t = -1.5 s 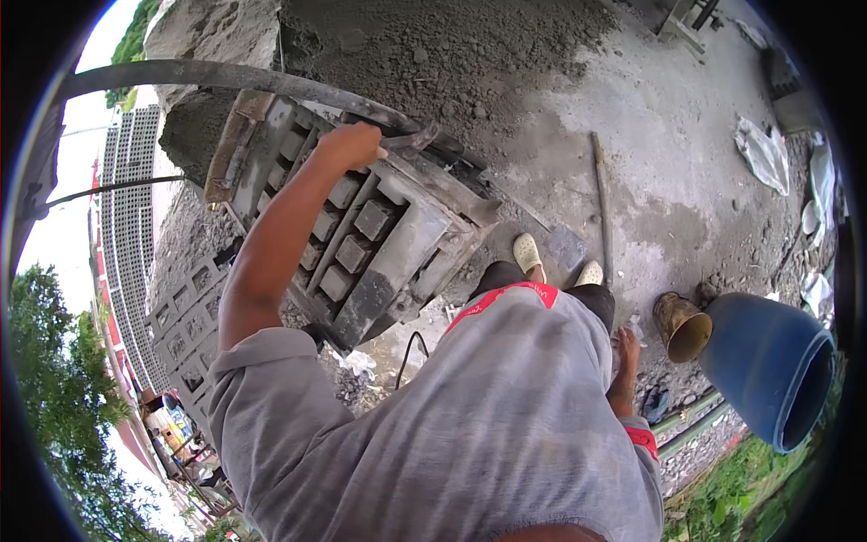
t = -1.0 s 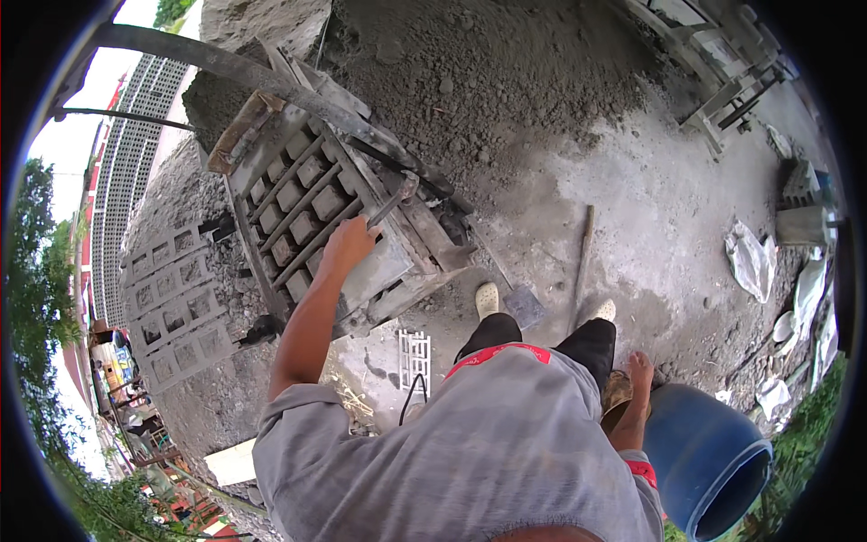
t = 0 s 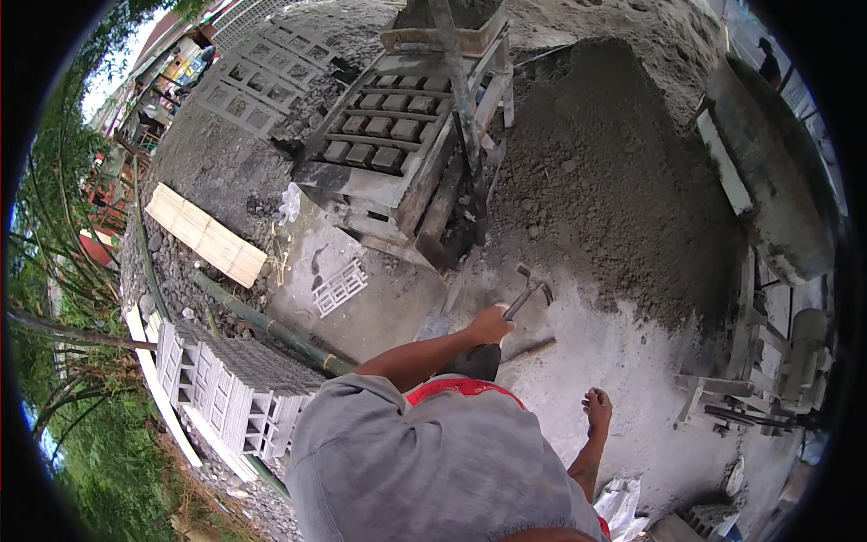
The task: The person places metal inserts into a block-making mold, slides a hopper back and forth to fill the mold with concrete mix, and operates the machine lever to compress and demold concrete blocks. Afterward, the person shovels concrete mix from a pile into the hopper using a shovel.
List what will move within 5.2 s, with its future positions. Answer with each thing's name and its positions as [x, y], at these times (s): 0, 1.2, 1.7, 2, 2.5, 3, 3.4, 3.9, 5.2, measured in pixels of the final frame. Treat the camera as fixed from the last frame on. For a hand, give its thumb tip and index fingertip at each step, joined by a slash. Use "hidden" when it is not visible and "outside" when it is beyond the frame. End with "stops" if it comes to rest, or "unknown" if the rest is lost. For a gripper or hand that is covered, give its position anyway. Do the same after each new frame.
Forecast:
claw hammer: [515, 308] [500, 247] [508, 202] [512, 232] [476, 259] [410, 281] [394, 295] [394, 266] [402, 199]
left hand: [510, 327]/[499, 331] [500, 234]/[502, 233] [526, 196]/[525, 199] [512, 227]/[513, 228] [488, 252]/[490, 252] [428, 277]/[427, 284] [415, 298]/[414, 303] [415, 270]/[418, 277] [389, 181]/[394, 188]
right hand: [593, 391]/[592, 389] [562, 152]/[557, 150] [584, 150]/[578, 150] [577, 163]/[571, 164] [551, 171]/[551, 176] [418, 176]/[419, 193] [418, 182]/[421, 198] [418, 198]/[433, 208] [424, 189]/[432, 198]

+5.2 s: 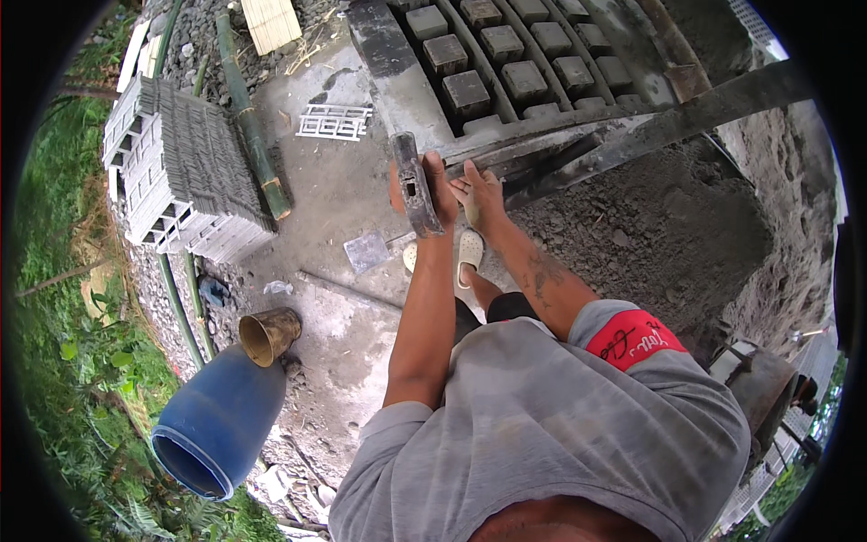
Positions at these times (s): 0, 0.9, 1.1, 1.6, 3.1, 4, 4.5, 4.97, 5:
claw hammer: [419, 187] [401, 144] [394, 133] [384, 124] [381, 119] [392, 109] [383, 123] [399, 121] [403, 119]
left hand: [426, 151]/[425, 161] [408, 102]/[407, 113] [393, 85]/[392, 95] [374, 68]/[361, 71] [372, 66]/[359, 73] [386, 38]/[347, 47] [375, 60]/[352, 57] [395, 65]/[382, 60] [392, 70]/[380, 64]
right hand: [471, 161]/[469, 174] [473, 170]/[470, 184] [467, 169]/[461, 184] [455, 165]/[446, 183] [457, 167]/[451, 187] [461, 166]/[455, 183] [462, 171]/[455, 189] [471, 177]/[465, 193] [470, 178]/[464, 194]

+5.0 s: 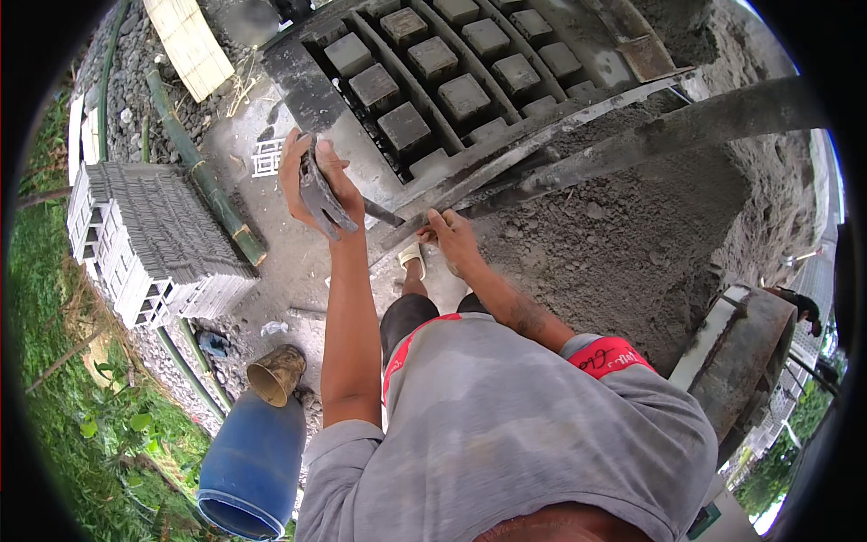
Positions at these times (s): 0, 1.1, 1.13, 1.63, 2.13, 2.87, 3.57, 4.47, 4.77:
claw hammer: [349, 196] [346, 253] [344, 257] [284, 352] [252, 241] [224, 140] [368, 141] stops
left hand: [324, 146]/[310, 140] [312, 263]/[319, 259] [309, 268]/[314, 268] [231, 348]/[247, 358] [225, 183]/[228, 206] [231, 97]/[226, 112] [367, 142]/[356, 136] [363, 145]/[376, 127] [363, 162]/[378, 153]
right hand: [433, 210]/[430, 227] [437, 198]/[431, 205] [434, 198]/[428, 206] [398, 203]/[404, 206] [383, 216]/[394, 217] [416, 232]/[429, 242] [445, 224]/[428, 233] [405, 221]/[414, 240] [401, 219]/[405, 246]

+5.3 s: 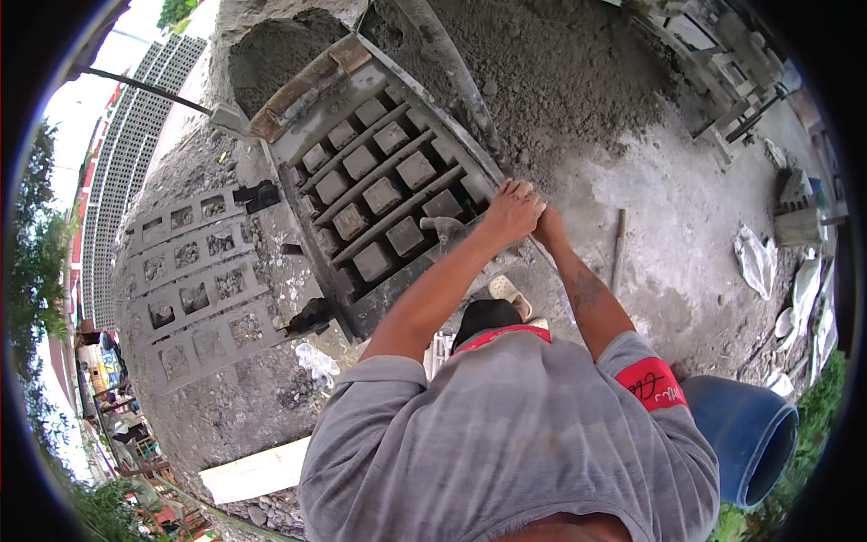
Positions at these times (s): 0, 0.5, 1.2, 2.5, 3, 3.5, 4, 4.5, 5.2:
claw hammer: [443, 243] [443, 243] [443, 243] [443, 243] [440, 266] [452, 274] [514, 272] [456, 255] [382, 187]
left hand: [537, 206]/[533, 197] [533, 207]/[520, 206] [537, 211]/[530, 213] [531, 203]/[526, 205] [445, 289]/[427, 270] [438, 260]/[457, 267] [496, 256]/[515, 266] [428, 242]/[450, 245] [353, 186]/[371, 177]
right hand: [520, 218]/[528, 215] [513, 227]/[527, 216] [525, 238]/[537, 230] [542, 204]/[556, 197] [557, 185]/[549, 191] [553, 163]/[535, 173] [539, 159]/[531, 171] [567, 157]/[555, 168] [637, 147]/[623, 161]

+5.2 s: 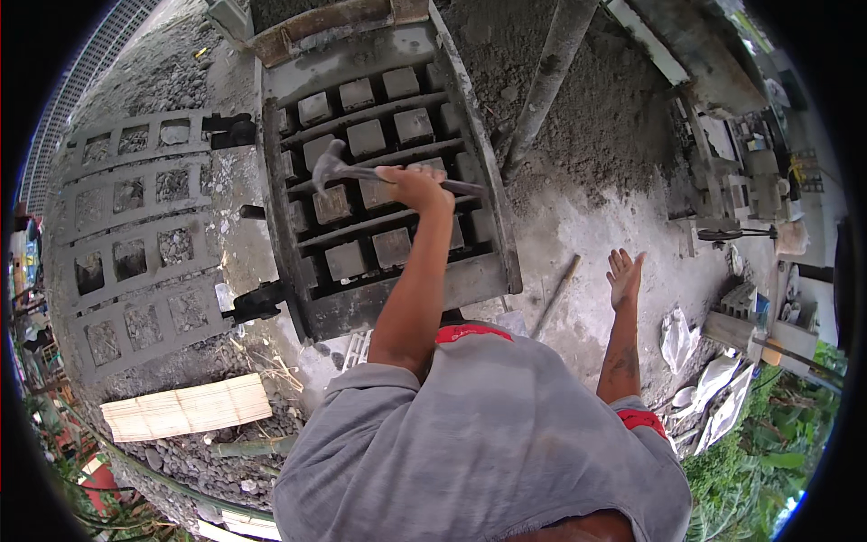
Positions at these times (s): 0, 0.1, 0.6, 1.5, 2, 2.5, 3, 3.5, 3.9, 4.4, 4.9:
claw hammer: [393, 178] [485, 182] [484, 200] [451, 203] [482, 207] [460, 228] [444, 286] [489, 324] [399, 328] [473, 328] [485, 315]
left hand: [366, 168]/[391, 167] [417, 153]/[436, 164] [459, 170]/[474, 185] [408, 182]/[429, 190] [438, 184]/[456, 197] [433, 194]/[448, 209] [416, 271]/[433, 281] [425, 306]/[443, 321] [422, 316]/[443, 328] [454, 315]/[469, 327] [482, 300]/[489, 319]
right hand: [644, 250]/[621, 247] [649, 227]/[624, 221] [674, 250]/[652, 246] [641, 255]/[613, 251] [655, 242]/[624, 236] unknown

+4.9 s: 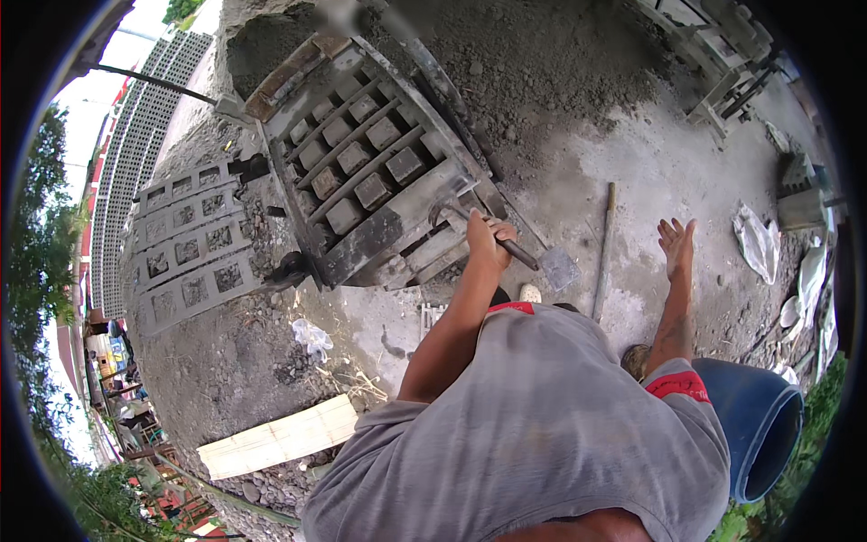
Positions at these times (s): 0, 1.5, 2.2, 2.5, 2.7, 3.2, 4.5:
claw hammer: [485, 230] [396, 340] [375, 349] [405, 389] [411, 435] hidden [426, 467]
long metal machine lever: [406, 41] [681, 186] [444, 26] stops
left hand: [466, 209]/[478, 224] [397, 337]/[406, 347] [384, 359]/[381, 364] [406, 407]/[403, 407] [417, 452]/[415, 458] [446, 465]/[449, 469] [434, 470]/[428, 469]
right hand: [698, 228]/[676, 225] [672, 269]/[697, 264] [638, 245]/[650, 200] [518, 155]/[531, 152] [484, 127]/[504, 133] [475, 139]/[493, 157] [330, 357]/[336, 350]

